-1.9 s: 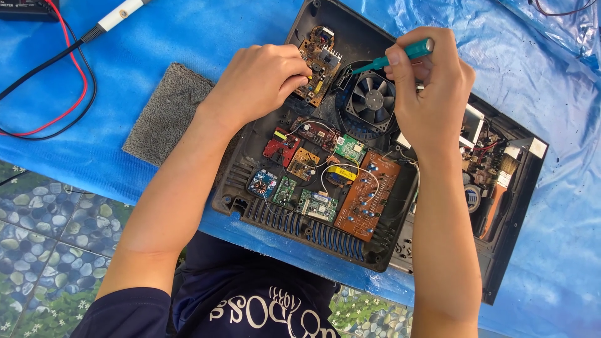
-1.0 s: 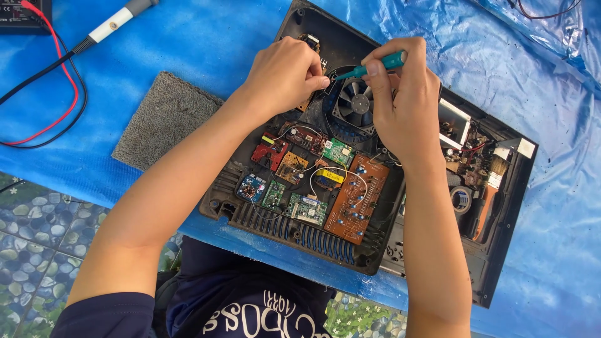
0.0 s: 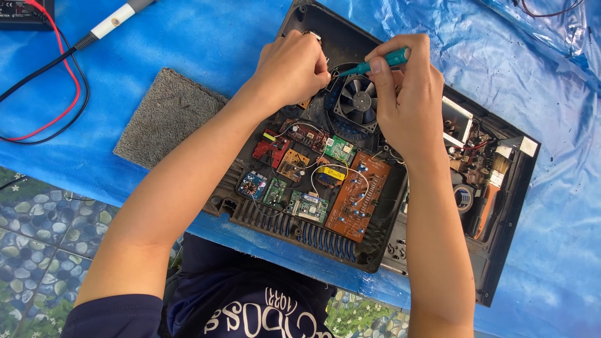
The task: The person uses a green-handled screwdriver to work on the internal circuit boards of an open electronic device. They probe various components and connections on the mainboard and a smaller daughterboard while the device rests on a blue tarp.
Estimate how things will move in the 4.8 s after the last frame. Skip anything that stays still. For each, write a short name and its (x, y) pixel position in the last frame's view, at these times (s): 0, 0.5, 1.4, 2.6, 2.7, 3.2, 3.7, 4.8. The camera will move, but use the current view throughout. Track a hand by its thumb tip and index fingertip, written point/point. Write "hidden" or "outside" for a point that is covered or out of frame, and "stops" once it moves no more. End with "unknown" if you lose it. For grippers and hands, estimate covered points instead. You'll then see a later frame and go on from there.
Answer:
green-handled screwdriver: (373, 65) (377, 62) (371, 64) (371, 71) (369, 72) (374, 69) (367, 64) (356, 72)
left hand: (319, 73)/(315, 81) (318, 74)/(316, 83) (315, 76)/(307, 74) (316, 90)/(314, 87) (317, 90)/(314, 88) (320, 94)/(315, 84) (320, 91)/(315, 92) (319, 89)/(318, 90)
right hand: (374, 58)/(386, 50) (379, 53)/(391, 47) (372, 55)/(384, 49) (373, 63)/(380, 54) (367, 67)/(378, 55) (373, 61)/(387, 56) (361, 59)/(376, 52) (341, 82)/(350, 66)

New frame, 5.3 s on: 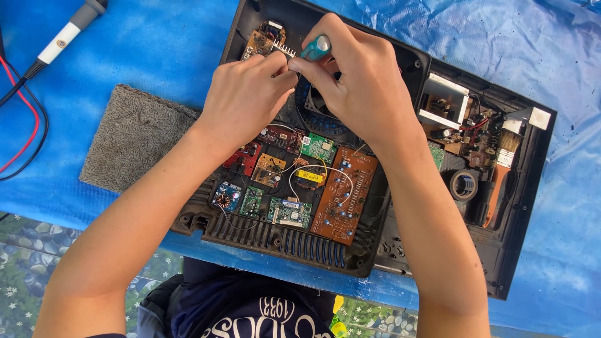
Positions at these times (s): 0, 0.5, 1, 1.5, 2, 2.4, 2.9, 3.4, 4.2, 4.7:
green-handled screwdriver: (313, 52) (301, 60) (307, 50) (303, 53) (306, 47) (308, 46) (311, 44) (316, 41) (335, 56) (328, 67)
right hand: (290, 64)/(312, 49) (289, 74)/(296, 49) (287, 64)/(303, 45) (286, 68)/(295, 45) (286, 56)/(295, 38) (292, 56)/(299, 39) (290, 49)/(304, 15) (296, 42)/(318, 0) (322, 50)/(339, 39) (317, 65)/(331, 56)

